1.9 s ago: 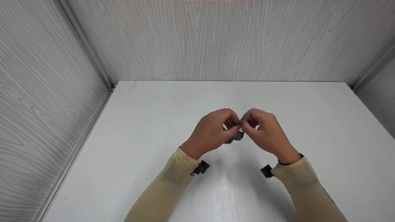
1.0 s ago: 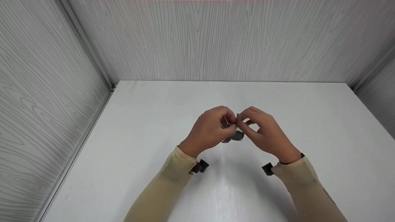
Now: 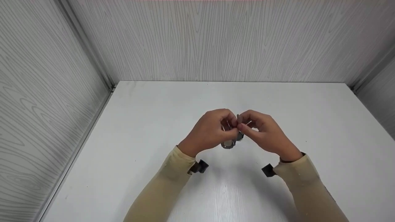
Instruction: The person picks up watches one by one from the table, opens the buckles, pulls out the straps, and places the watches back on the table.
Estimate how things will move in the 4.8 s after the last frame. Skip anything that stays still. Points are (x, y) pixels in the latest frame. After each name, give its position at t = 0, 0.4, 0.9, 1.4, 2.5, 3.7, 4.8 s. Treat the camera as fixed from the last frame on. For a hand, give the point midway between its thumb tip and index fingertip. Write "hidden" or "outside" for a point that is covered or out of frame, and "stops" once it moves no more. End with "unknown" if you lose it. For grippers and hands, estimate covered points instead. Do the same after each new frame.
gray-strap silver watch: (230, 137) (232, 139) (235, 140) (238, 139) (236, 128) stops
left hand: (233, 126) (235, 130) (236, 128) (238, 123) (238, 117) (239, 113) (236, 113)
right hand: (234, 123) (237, 126) (240, 123) (239, 122) (238, 116) (239, 117) (239, 120)

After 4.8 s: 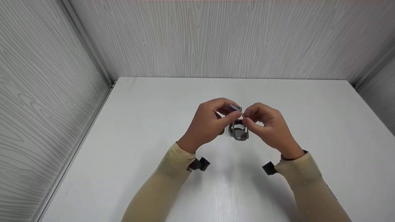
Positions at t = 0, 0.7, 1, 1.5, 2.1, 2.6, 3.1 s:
gray-strap silver watch: (239, 126) (238, 126) (239, 128) (239, 128) (238, 126) (233, 125) (230, 125)
left hand: (238, 109) (237, 106) (240, 110) (239, 110) (233, 105) (228, 104) (224, 113)

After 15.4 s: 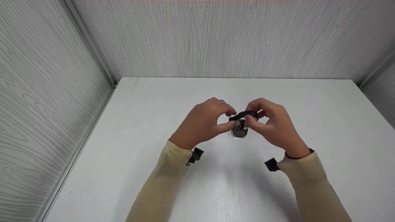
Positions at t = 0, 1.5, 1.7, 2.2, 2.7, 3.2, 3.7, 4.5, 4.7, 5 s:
dark leather-strap watch: (241, 120) (234, 131) (230, 132) (232, 135) (233, 133) (228, 131) (230, 132) (230, 126) (231, 130) (229, 131)
left hand: (233, 117) (241, 121) (239, 125) (237, 126) (239, 121) (237, 121) stops
right hand: (244, 113) (243, 118) (242, 123) (241, 125) (243, 120) (237, 121) (238, 120) stops

